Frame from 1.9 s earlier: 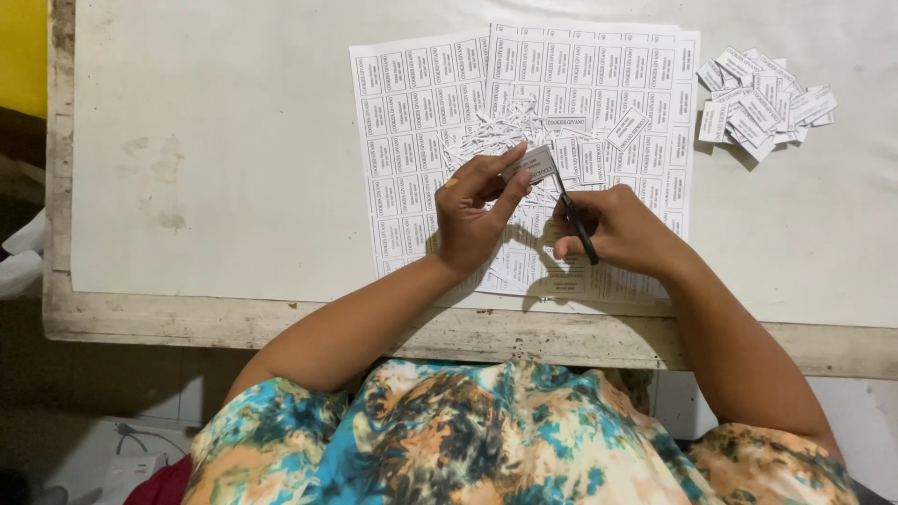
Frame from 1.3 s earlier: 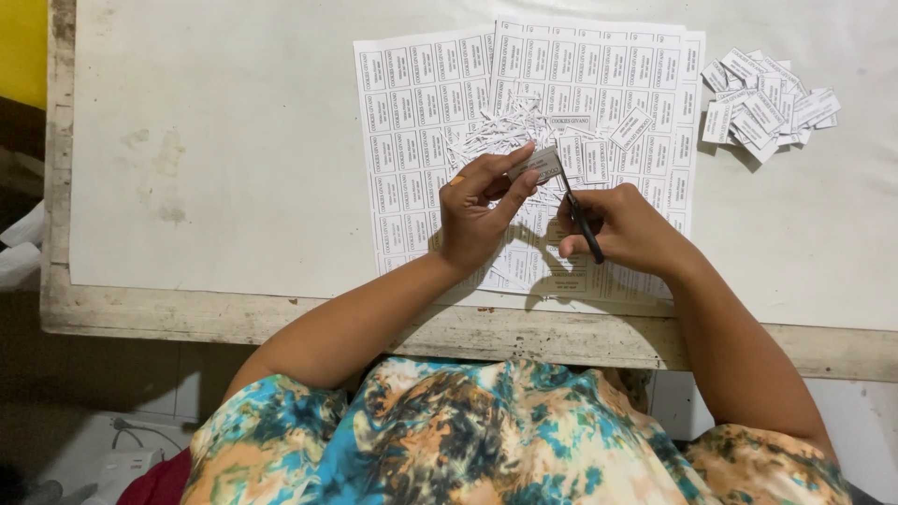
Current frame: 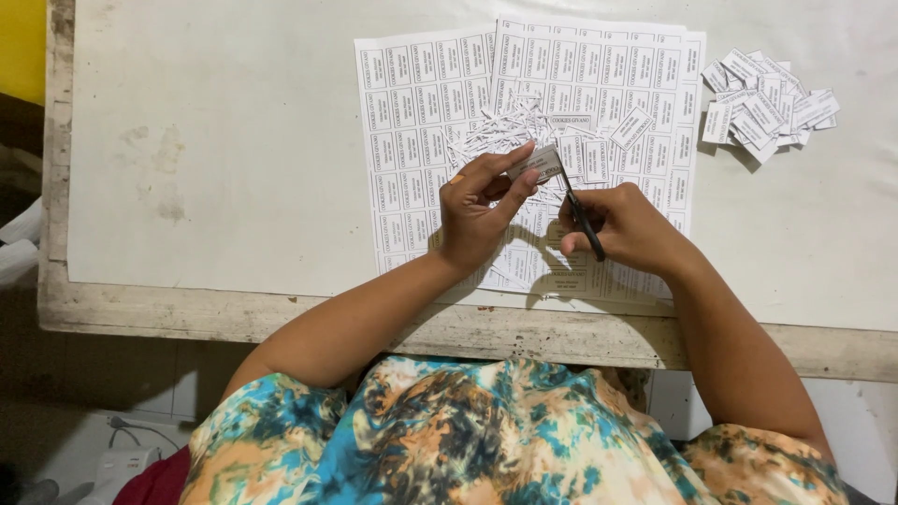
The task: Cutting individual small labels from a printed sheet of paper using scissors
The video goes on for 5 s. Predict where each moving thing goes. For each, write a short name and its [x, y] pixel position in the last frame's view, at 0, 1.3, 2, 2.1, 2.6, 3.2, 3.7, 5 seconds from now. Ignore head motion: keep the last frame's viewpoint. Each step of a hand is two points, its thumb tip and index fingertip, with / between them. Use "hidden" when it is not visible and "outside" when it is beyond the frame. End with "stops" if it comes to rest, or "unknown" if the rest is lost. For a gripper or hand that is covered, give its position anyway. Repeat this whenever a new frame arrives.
black-handled scissors: [577, 208] [578, 205] [591, 185] [610, 172] [617, 183] [578, 210] stops
small printed paper label: [537, 164] [541, 168] [535, 170] [541, 181] [549, 188] [536, 147] [540, 154] [542, 155]
left hand: [532, 180]/[533, 147] [536, 181]/[537, 151] [531, 177]/[535, 145] [541, 185]/[545, 146] [548, 197]/[532, 171] [530, 175]/[526, 146] [535, 182]/[534, 150] [537, 184]/[534, 152]
right hand: [556, 250]/[573, 231] [556, 245]/[572, 231] [557, 219]/[571, 208] [565, 206]/[573, 191] [570, 195]/[572, 191] [560, 253]/[561, 230] stops

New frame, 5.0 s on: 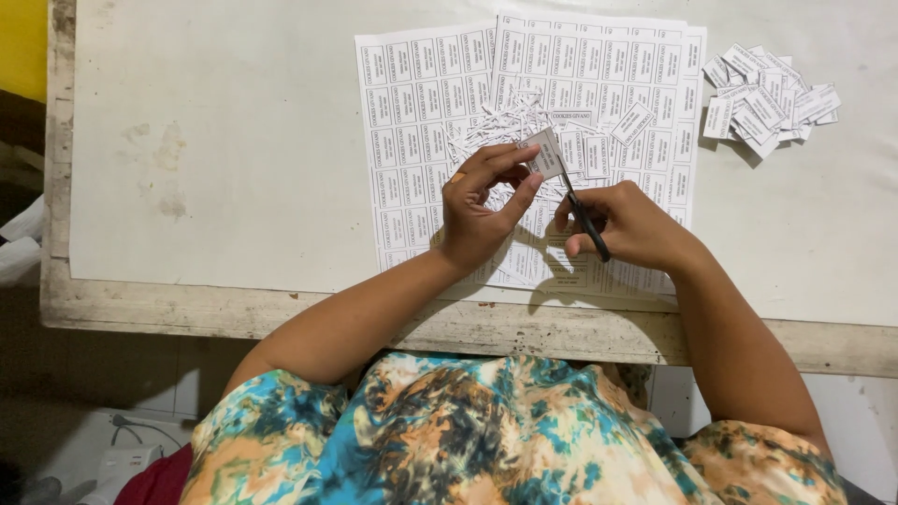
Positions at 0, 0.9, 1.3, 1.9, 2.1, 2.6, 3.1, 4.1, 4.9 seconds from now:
small printed paper label: [543, 153] [541, 153] [541, 153] [547, 159] [546, 159] [552, 165] [556, 170] [533, 158] [528, 150]
left hand: [538, 183]/[536, 150] [536, 181]/[536, 152] [537, 181]/[536, 151] [541, 187]/[540, 156] [540, 187]/[539, 158] [543, 193]/[544, 164] [547, 196]/[551, 166] [527, 174]/[505, 136] [519, 164]/[522, 139]
right hand: [561, 253]/[564, 228] [559, 248]/[568, 230] [559, 245]/[568, 229] [558, 246]/[569, 228] [559, 245]/[570, 228] [560, 243]/[570, 228] [561, 242]/[570, 226] [556, 231]/[570, 217] [553, 241]/[562, 222]

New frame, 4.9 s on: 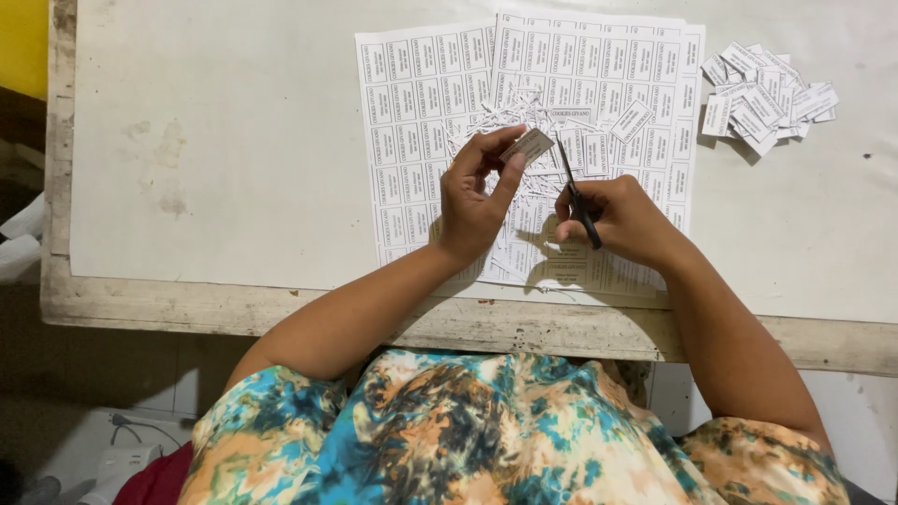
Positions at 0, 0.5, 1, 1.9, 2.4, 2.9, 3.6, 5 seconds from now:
black-handled scissors: [575, 194] [577, 201] [576, 203] [577, 198] [576, 197] [579, 194] [626, 94] [565, 123]
small printed paper label: [528, 147] [536, 159] [542, 162] [543, 160] [546, 162] [551, 165] [546, 104] [536, 62]
left hand: [519, 162]/[522, 137] [526, 167]/[535, 141] [532, 174]/[539, 146] [532, 173]/[539, 145] [532, 175]/[541, 147] [536, 178]/[545, 151] [553, 112]/[536, 79] [535, 95]/[529, 57]
right hand: [553, 239]/[562, 220] [561, 251]/[565, 224] [560, 253]/[565, 224] [558, 244]/[570, 227] [558, 242]/[570, 225] [557, 238]/[570, 224] [566, 113]/[570, 108] [539, 173]/[541, 141]

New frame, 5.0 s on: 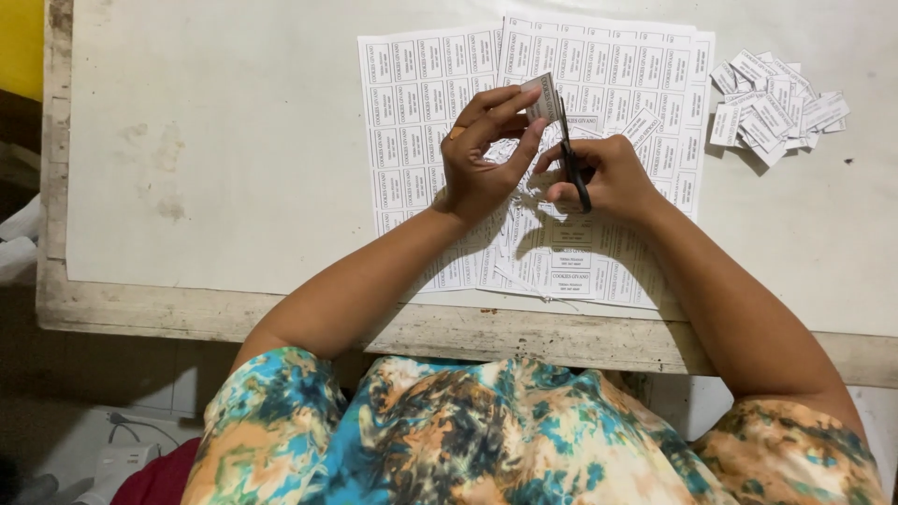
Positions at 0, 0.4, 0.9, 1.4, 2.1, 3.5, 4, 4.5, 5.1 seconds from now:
black-handled scissors: [568, 154] [568, 156] [567, 157] [567, 154] [569, 152] [577, 147] [578, 144] [682, 118] [809, 56]
small printed paper label: [542, 100] [535, 95] [541, 101] [541, 101] [543, 102] [560, 118] [561, 120] [576, 139] hidden
left hand: [540, 128]/[536, 95] [537, 126]/[529, 89] [541, 130]/[536, 95] [541, 130]/[535, 94] [542, 130]/[538, 96] [558, 144]/[559, 112] [556, 146]/[560, 115] [559, 153]/[554, 107] [571, 184]/[564, 122]
right hand: [544, 199]/[546, 171] [547, 205]/[545, 175] [547, 203]/[547, 176] [546, 200]/[548, 176] [545, 199]/[555, 179] [556, 191]/[561, 177] [559, 184]/[565, 176] [604, 133]/[629, 113] [766, 66]/[804, 45]

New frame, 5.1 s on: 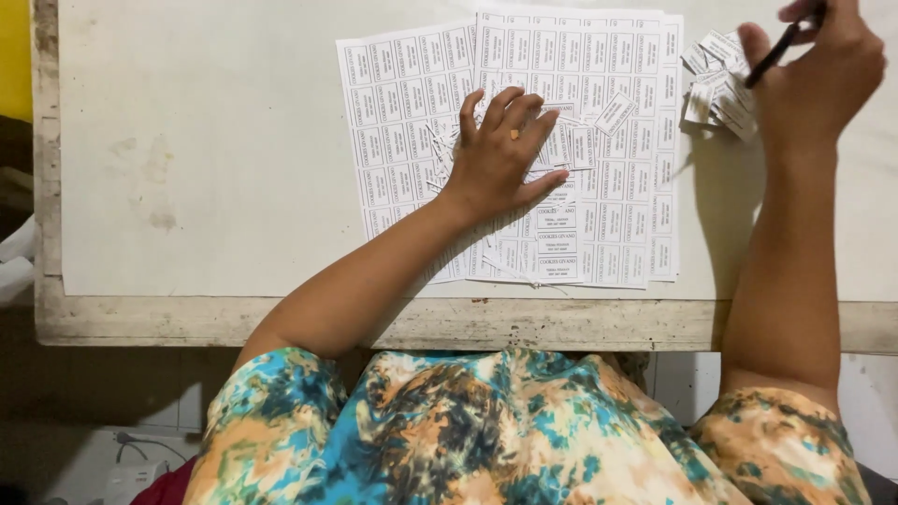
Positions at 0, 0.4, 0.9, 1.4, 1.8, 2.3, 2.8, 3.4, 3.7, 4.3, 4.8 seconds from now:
black-handled scissors: [789, 38] [623, 121] [620, 135] [571, 164] [567, 169] [567, 164] [566, 164] [565, 163] [566, 161] stops
small printed paper label: hidden [562, 144] [559, 143] [519, 93] [532, 101] [537, 108] stops
left hand: [561, 177]/[550, 116] [558, 178]/[548, 137] [558, 154]/[550, 142] [518, 120]/[519, 101] [537, 134]/[531, 106] [541, 139]/[537, 114] stops
right hand: [747, 50]/[783, 27] [577, 143]/[601, 115] [573, 150]/[593, 135] [551, 199]/[543, 186] [548, 212]/[544, 193] [550, 208]/[544, 190] [549, 210]/[545, 189] [547, 208]/[547, 188] [545, 208]/[551, 192] stops

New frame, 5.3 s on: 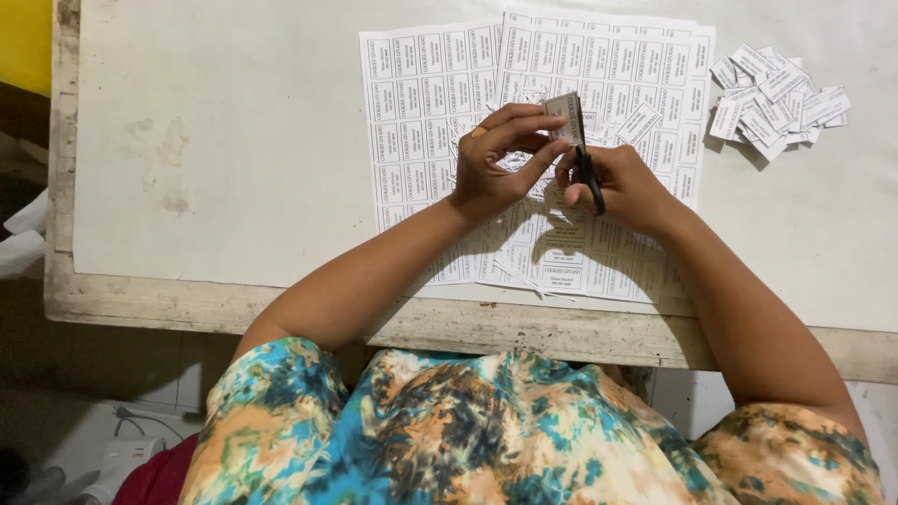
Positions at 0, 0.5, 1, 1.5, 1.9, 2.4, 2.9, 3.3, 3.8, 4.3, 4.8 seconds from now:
black-handled scissors: [584, 154] [586, 154] [586, 152] [608, 143] [644, 140] [637, 156] [590, 166] stops
small printed paper label: [563, 118] [565, 123] [567, 124] [561, 112] [569, 131] [569, 144] [550, 113] [549, 123] stops
left hand: [562, 150]/[561, 125] [564, 153]/[565, 129] [566, 154]/[567, 130] [552, 134]/[552, 110] [552, 135]/[562, 120] [567, 154]/[575, 133] [548, 126]/[550, 96] [547, 127]/[552, 111] stops
right hand: [560, 200]/[564, 184] [562, 195]/[565, 182] [562, 194]/[566, 182] [581, 185]/[577, 173] [587, 146]/[592, 139] [581, 156]/[587, 148] [568, 210]/[562, 191] stops

